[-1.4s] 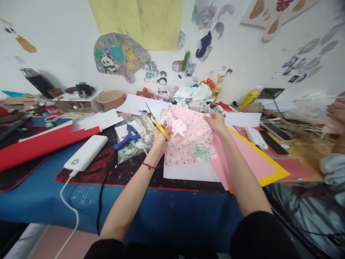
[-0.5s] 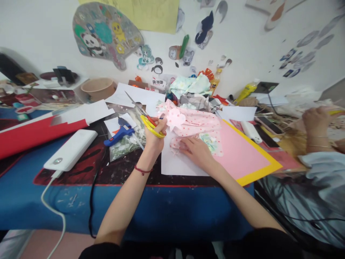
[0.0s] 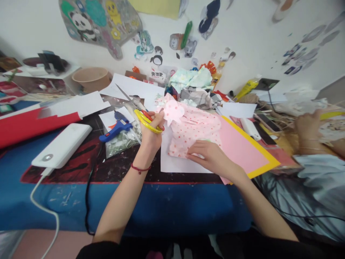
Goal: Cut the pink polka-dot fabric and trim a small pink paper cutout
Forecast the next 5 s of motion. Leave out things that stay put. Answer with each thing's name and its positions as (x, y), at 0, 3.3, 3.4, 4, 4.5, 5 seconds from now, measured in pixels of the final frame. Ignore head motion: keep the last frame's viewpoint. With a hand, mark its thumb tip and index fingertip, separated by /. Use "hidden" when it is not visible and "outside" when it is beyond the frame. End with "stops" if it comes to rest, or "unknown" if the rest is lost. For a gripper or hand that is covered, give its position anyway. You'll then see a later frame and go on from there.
scissors with yellow and red handles: (140, 112) hidden (171, 129) (164, 125) (162, 129) (158, 129)
small pink flower-shaped cutout: (173, 111) (186, 146) (186, 146) hidden hidden hidden
right hand: (187, 152)/(185, 153) (190, 175)/(185, 165) (191, 174)/(185, 165) (191, 168)/(184, 161) (181, 155)/(178, 142) (180, 155)/(176, 143)

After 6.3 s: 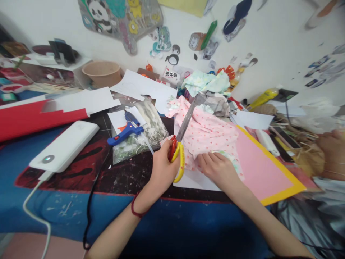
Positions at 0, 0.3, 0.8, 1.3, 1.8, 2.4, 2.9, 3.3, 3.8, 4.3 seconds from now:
left hand: (182, 153)/(180, 151) (182, 153)/(180, 153) (184, 156)/(181, 156) (184, 156)/(182, 156) (185, 155)/(182, 155) (184, 157)/(181, 155) (188, 154)/(183, 155) (189, 156)/(183, 155) (186, 155)/(183, 155) (186, 157)/(182, 157)
right hand: (204, 156)/(204, 163) (205, 156)/(207, 161) (202, 159)/(204, 166) (195, 165)/(200, 162) (205, 167)/(197, 157) (199, 161)/(193, 153) (192, 166)/(192, 160) (196, 165)/(193, 157) (216, 139)/(231, 151) (224, 134)/(236, 144)

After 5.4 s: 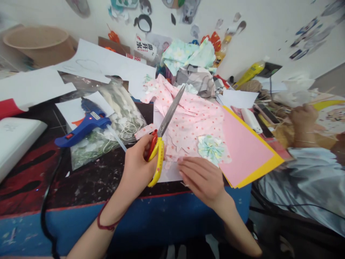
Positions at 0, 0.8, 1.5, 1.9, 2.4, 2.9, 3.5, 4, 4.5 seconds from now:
scissors with yellow and red handles: (159, 135) (159, 137) (160, 136) (160, 136) (154, 132) (137, 131) (104, 137) (117, 133) (137, 125)
pink polka-dot fabric: (189, 122) (191, 119) (191, 119) (191, 119) (191, 119) (191, 119) (191, 119) (189, 111) (191, 109)
small pink flower-shaped cutout: (175, 151) (186, 143) (187, 143) (188, 143) (186, 138) (169, 151) (157, 149) (164, 149) (182, 135)
left hand: (165, 149)/(161, 149) (167, 146)/(161, 148) (167, 148)/(162, 149) (165, 149)/(162, 149) (167, 148)/(158, 143) (156, 138)/(147, 142) (145, 138)/(132, 144) (151, 139)/(137, 141) (174, 127)/(157, 130)
right hand: (183, 170)/(178, 166) (182, 149)/(185, 136) (184, 149)/(185, 136) (187, 147)/(185, 136) (195, 141)/(193, 144) (190, 161)/(177, 163) (173, 154)/(174, 142) (192, 134)/(195, 143) (211, 120)/(203, 116)

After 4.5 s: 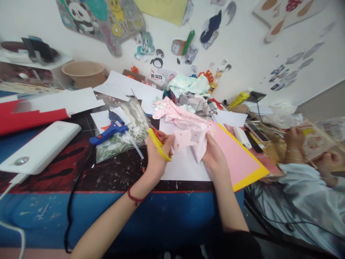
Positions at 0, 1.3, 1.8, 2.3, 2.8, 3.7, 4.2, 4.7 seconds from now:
scissors with yellow and red handles: (151, 131) hidden (157, 132) (156, 132) (155, 131) (123, 134) (125, 135) (130, 133)
pink polka-dot fabric: (190, 124) (191, 128) (191, 127) (190, 127) (193, 127) (193, 109) (193, 95) (193, 128)
small pink flower-shaped cutout: (182, 140) hidden hidden hidden hidden (156, 125) (157, 127) (162, 125)
right hand: (205, 132)/(199, 129) (210, 136)/(201, 131) (212, 136)/(204, 132) (212, 135)/(204, 132) (222, 134)/(215, 132) unknown

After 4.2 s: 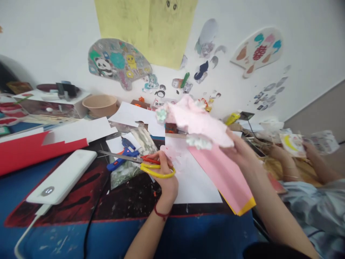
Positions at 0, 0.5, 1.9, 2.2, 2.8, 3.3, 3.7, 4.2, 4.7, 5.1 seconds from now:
scissors with yellow and red handles: (143, 162) (148, 160) (154, 157) (152, 156) (154, 156) (155, 156) (156, 156) (155, 156) (157, 156) (158, 155)
pink polka-dot fabric: (194, 122) (198, 150) (193, 151) (190, 142) (191, 145) (195, 153) (198, 145) (191, 153) stops
small pink flower-shaped cutout: (170, 153) (173, 151) (176, 149) stops
left hand: (164, 149)/(162, 159) (169, 151)/(166, 161) (173, 149)/(166, 155) (174, 150)/(167, 155) stops
right hand: (222, 130)/(222, 130) (194, 191)/(191, 171) (207, 184)/(200, 183) (207, 164)/(206, 169) (203, 172)/(204, 155) (204, 198)/(197, 191) (206, 180)/(204, 180) (203, 192)/(197, 176) (204, 187)/(198, 174) (204, 185)/(198, 173)

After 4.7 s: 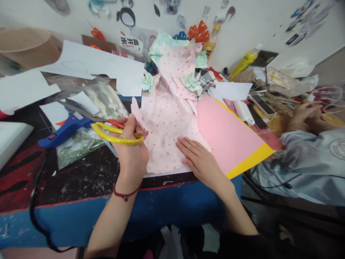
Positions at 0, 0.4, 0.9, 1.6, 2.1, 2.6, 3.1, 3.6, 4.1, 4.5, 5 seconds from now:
scissors with yellow and red handles: (98, 123) (100, 122) (100, 122) (99, 124) (99, 124) (101, 124) (60, 114) (79, 124) (112, 111) (119, 131) (124, 114)
pink polka-dot fabric: (172, 115) (171, 116) (170, 118) (172, 117) (171, 115) (171, 115) (169, 92) (181, 77) (190, 94) (190, 92) (184, 93)
small pink flower-shaped cutout: (136, 113) (138, 113) (140, 113) (139, 114) (140, 114) (141, 114) (104, 134) (152, 145) (168, 115) (167, 141) (171, 120)
right hand: (187, 157)/(181, 143) (187, 154)/(180, 141) (184, 135)/(184, 133) (195, 164)/(195, 165) (192, 157)/(189, 154) (197, 152)/(197, 141) (185, 110)/(183, 112) (180, 95)/(183, 99) (179, 137)/(185, 139) (180, 128)/(187, 132) (178, 133)/(176, 133)

